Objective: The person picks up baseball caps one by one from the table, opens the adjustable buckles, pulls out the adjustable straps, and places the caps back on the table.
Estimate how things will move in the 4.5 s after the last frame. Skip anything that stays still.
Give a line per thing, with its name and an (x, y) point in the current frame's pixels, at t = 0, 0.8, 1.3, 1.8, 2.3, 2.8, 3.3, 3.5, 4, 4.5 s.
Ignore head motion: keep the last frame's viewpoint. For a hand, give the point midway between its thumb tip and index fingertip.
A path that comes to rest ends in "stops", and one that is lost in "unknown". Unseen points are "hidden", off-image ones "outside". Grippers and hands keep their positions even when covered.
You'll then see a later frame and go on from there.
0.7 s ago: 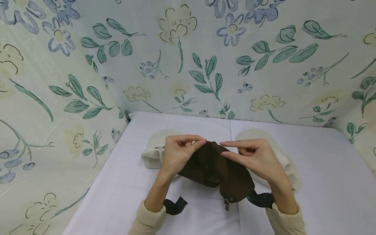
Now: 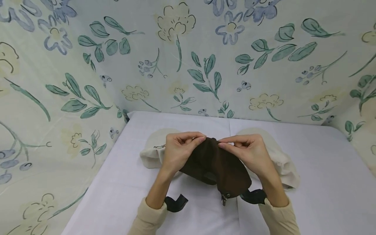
dark brown baseball cap: (215, 166) (215, 148) (211, 153) (212, 151) stops
left hand: (208, 138) (211, 128) (208, 141) (210, 145) (210, 145) (216, 144) (238, 145) (249, 149) (262, 154) (262, 154)
right hand: (223, 145) (225, 130) (221, 143) (221, 148) (221, 148) (229, 150) (249, 149) (260, 152) (286, 159) (289, 168)

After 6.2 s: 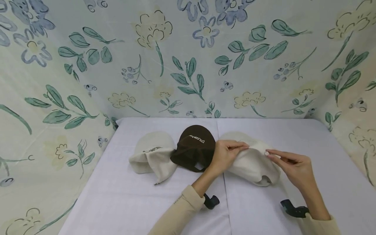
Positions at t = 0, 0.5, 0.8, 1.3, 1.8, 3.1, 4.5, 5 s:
cream baseball cap: (251, 159) (257, 168) (254, 171) (255, 164) (257, 162) (256, 158) (251, 154) (245, 149)
left hand: (252, 147) (251, 146) (244, 146) (242, 143) (238, 141) (232, 150) (226, 135) (221, 131)
right hand: (275, 156) (277, 154) (270, 154) (272, 145) (274, 140) (269, 135) (265, 136) (263, 160)

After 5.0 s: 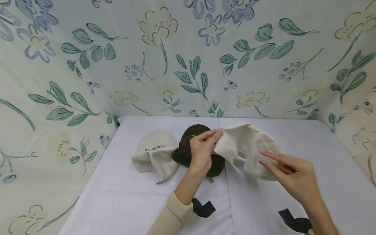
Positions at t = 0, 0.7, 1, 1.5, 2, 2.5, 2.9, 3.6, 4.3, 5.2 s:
cream baseball cap: (250, 149) (247, 142) (247, 141) (247, 141) (243, 140) (240, 139) (239, 141) (237, 141) (251, 166) (250, 166)
left hand: (225, 130) (216, 126) (216, 126) (216, 126) (217, 127) (217, 128) (216, 128) (212, 127) (235, 144) (239, 142)
right hand: (268, 161) (272, 174) (270, 171) (270, 171) (274, 164) (273, 157) (270, 149) (260, 139) (256, 139) (257, 140)

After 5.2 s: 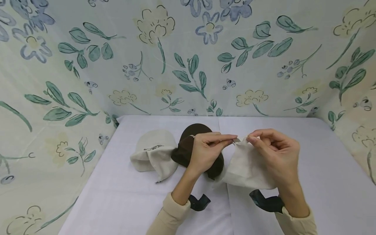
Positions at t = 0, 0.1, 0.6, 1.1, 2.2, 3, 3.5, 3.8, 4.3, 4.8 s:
cream baseball cap: (248, 164) (249, 163) (245, 150) (241, 146) (242, 148) (234, 145) stops
left hand: (237, 140) (236, 139) (227, 129) (223, 129) (239, 141) (228, 139) (226, 141) (224, 142) (226, 144) (221, 140)
right hand: (255, 138) (255, 137) (254, 136) (241, 137) (257, 130) (233, 150) (230, 153) stops

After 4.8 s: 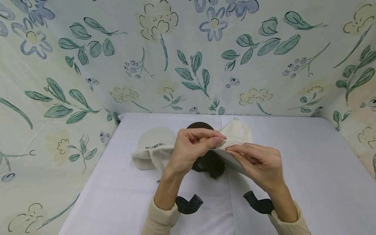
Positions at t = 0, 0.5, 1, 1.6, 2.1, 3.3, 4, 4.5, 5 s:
left hand: (225, 140) (220, 135) (217, 132) (212, 130) (212, 129) (210, 128) stops

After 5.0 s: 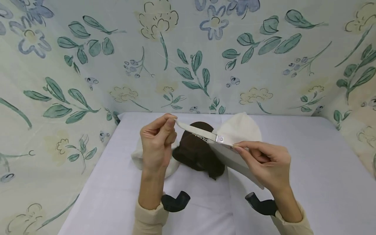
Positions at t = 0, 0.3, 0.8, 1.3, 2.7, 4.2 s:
cream baseball cap: (240, 145) (237, 146) (238, 148) (238, 150) (242, 155) (243, 153)
right hand: (238, 149) (237, 149) (240, 147) (247, 142) (265, 131) (259, 132)

